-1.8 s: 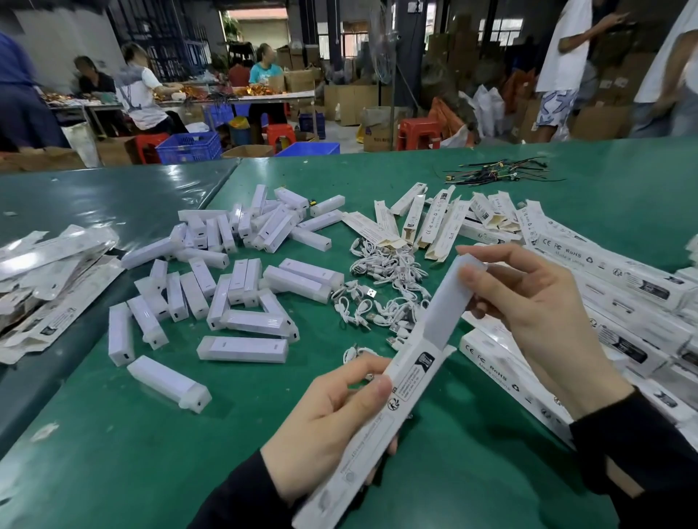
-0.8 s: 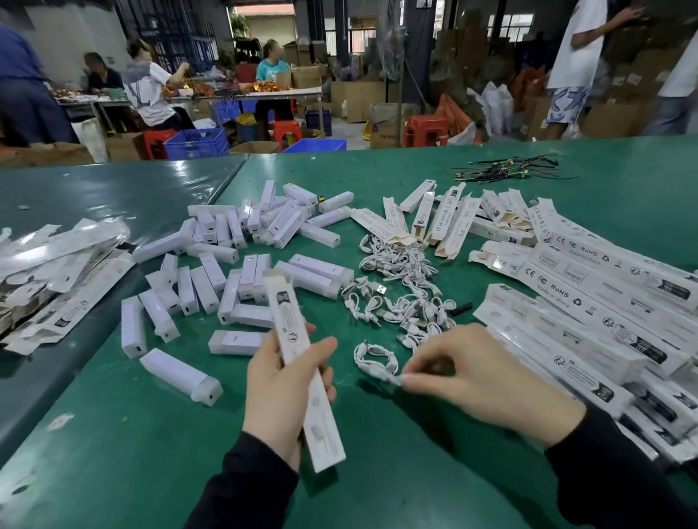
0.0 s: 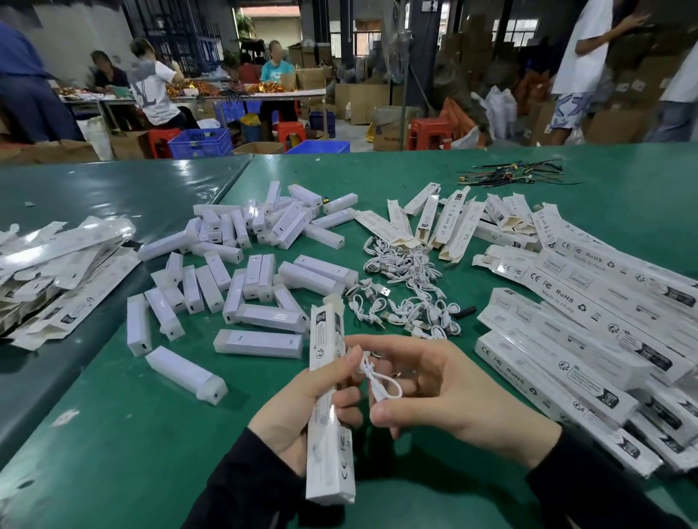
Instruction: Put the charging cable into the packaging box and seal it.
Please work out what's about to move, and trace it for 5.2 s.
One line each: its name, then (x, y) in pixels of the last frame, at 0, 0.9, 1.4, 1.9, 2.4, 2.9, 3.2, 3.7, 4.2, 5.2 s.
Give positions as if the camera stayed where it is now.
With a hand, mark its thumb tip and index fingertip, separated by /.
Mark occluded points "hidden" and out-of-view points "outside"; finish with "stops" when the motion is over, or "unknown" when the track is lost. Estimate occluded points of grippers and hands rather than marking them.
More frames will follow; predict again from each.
long white printed packaging box: (328, 404) (328, 393) (338, 406) (336, 405) (353, 418) (368, 433) (370, 443) (363, 436) (361, 432) (366, 427)
coiled white charging cable: (378, 377) (382, 351) (380, 376) (375, 365) (418, 299) (432, 349) (430, 354) (419, 338) hidden hidden
left hand: (372, 358)/(373, 367) (372, 362)/(363, 358) (397, 378)/(393, 383) (381, 363)/(385, 370) (419, 392)/(401, 398) (427, 433)/(416, 431) (409, 373)/(434, 435) (388, 359)/(414, 423) (383, 353)/(398, 415) (400, 363)/(399, 341)
right hand: (368, 421)/(340, 345) (397, 352)/(387, 334) (369, 400)/(367, 335) (350, 406)/(362, 327) (432, 321)/(422, 293) (437, 354)/(422, 344) (427, 354)/(411, 358) (414, 335)/(409, 345) (402, 336)/(397, 360) (394, 325)/(390, 338)

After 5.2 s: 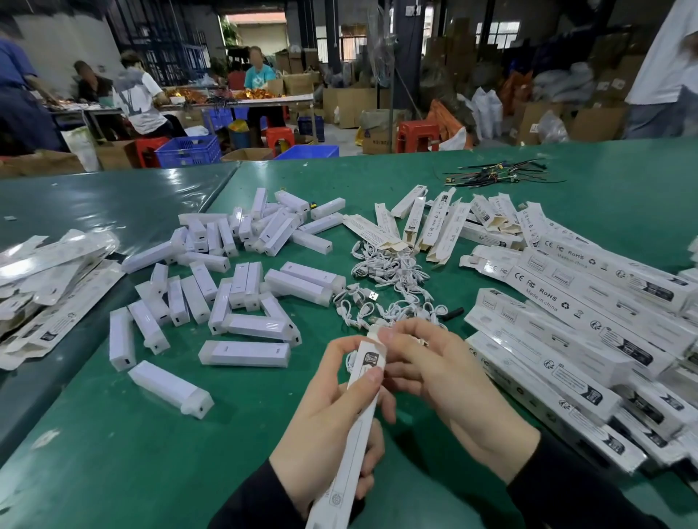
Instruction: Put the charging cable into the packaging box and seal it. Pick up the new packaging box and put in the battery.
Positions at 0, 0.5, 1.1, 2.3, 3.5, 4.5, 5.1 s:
long white printed packaging box: (351, 436) (350, 439) (347, 437) (501, 346) stops
long white printed packaging box: (370, 232) (370, 232) (370, 232) (370, 232) (359, 237) (321, 365) (385, 400)
left hand: (383, 370)/(382, 347) (383, 375)/(380, 354) (386, 376)/(376, 345) (308, 339)/(325, 346) (289, 344)/(298, 345) (313, 332)/(329, 322) (398, 417)/(366, 329)
right hand: (377, 331)/(374, 344) (385, 322)/(364, 337) (381, 345)/(363, 345) (534, 296)/(541, 295) (391, 240)/(392, 241) (351, 405)/(341, 401) (375, 357)/(396, 297)

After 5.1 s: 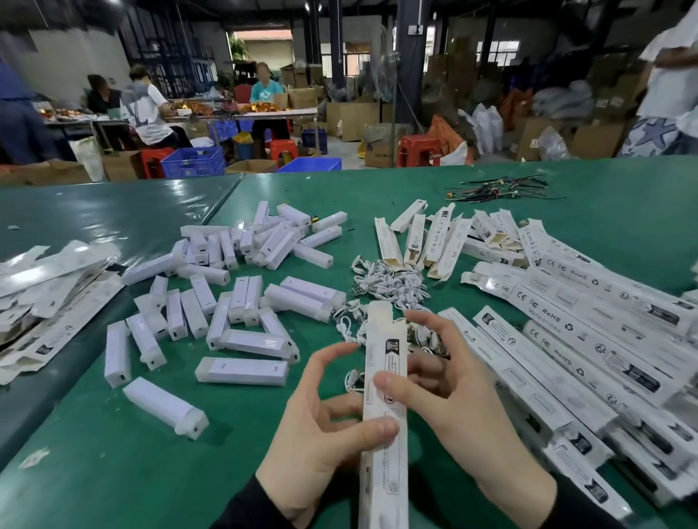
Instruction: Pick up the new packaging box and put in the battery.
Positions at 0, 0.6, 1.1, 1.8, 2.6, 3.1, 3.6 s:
long white printed packaging box: (385, 425) (395, 442) (395, 450) (407, 464) (397, 460) (373, 458) (372, 460)
left hand: (399, 445)/(367, 350) (408, 460)/(382, 348) (409, 469)/(387, 374) (425, 495)/(411, 395) (416, 467)/(384, 371) (407, 445)/(374, 357) (406, 453)/(382, 367)
right hand: (375, 381)/(397, 318) (368, 399)/(374, 355) (367, 407)/(379, 364) (390, 368)/(377, 383) (400, 368)/(378, 367) (402, 367)/(385, 367) (403, 367)/(378, 366)

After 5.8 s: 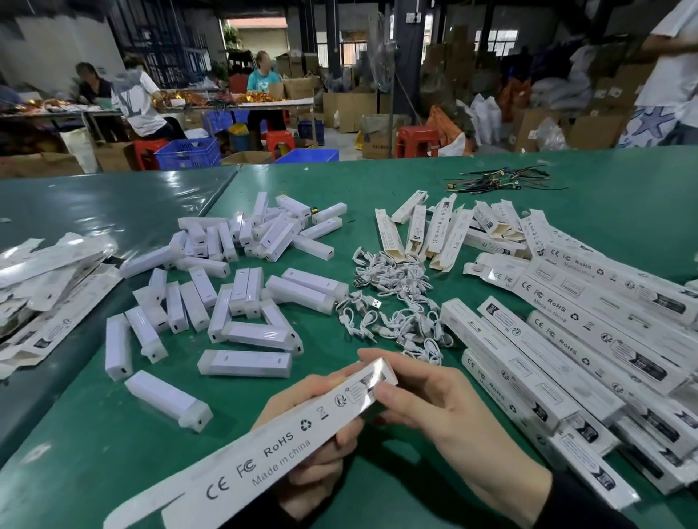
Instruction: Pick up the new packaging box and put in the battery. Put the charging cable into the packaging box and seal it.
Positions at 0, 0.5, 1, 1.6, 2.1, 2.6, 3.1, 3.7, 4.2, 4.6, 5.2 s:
long white printed packaging box: (267, 449) (375, 442) (417, 454) (469, 449) (240, 354) (266, 372) (319, 406) (346, 418) (343, 421) (363, 435) (374, 441)
white rectangular battery lamp: (256, 334) (256, 334) (256, 334) (256, 334) (256, 334) (296, 297) (434, 308) (471, 342) (456, 323) (457, 305) (451, 313)
right hand: (366, 395)/(357, 359) (389, 373)/(364, 344) (386, 369)/(367, 353) (399, 361)/(382, 350) (315, 334)/(303, 313) (308, 302)/(300, 282) (423, 337)/(421, 264) (457, 287)/(431, 279) (472, 282)/(453, 274) (467, 286)/(468, 260) (444, 317)/(418, 289)

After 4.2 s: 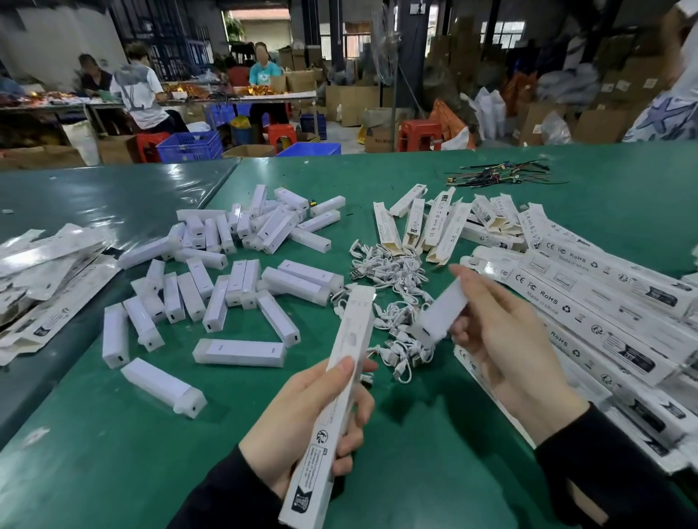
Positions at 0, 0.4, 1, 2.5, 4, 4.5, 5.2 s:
long white printed packaging box: (329, 408) (350, 421) (360, 428) (288, 394) (305, 415) (352, 444) (352, 432)
white rectangular battery lamp: (442, 312) (443, 295) (431, 301) hidden hidden hidden hidden
coiled white charging cable: (400, 361) hidden hidden (412, 373) (355, 372) (400, 311) (391, 348)
left hand: (362, 359)/(385, 373) (382, 390)/(398, 392) (387, 410)/(401, 399) (310, 341)/(326, 331) (352, 387)/(343, 369) (387, 414)/(385, 375) (406, 444)/(386, 364)
right hand: (462, 273)/(443, 265) (456, 277)/(459, 251) (431, 306)/(406, 279) (390, 375)/(391, 367) (351, 398)/(344, 342) (411, 312)/(399, 276) (402, 349)/(391, 343)

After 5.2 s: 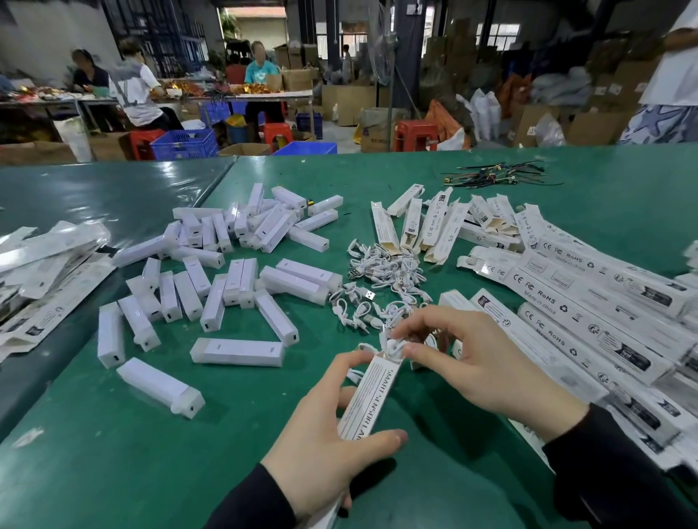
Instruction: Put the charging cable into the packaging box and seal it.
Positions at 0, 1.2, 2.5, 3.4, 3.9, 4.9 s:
long white printed packaging box: (354, 431) (368, 432) (364, 422) (357, 430) (353, 434) (305, 412)
left hand: (409, 442)/(388, 362) (405, 443)/(387, 370) (402, 411)/(389, 365) (397, 388)/(374, 376) (390, 395)/(360, 364) (276, 323)/(277, 317)
right hand: (403, 348)/(392, 342) (407, 351)/(396, 345) (379, 349)/(373, 362) (378, 324)/(361, 342) (369, 349)/(354, 348) (314, 405)/(304, 373)

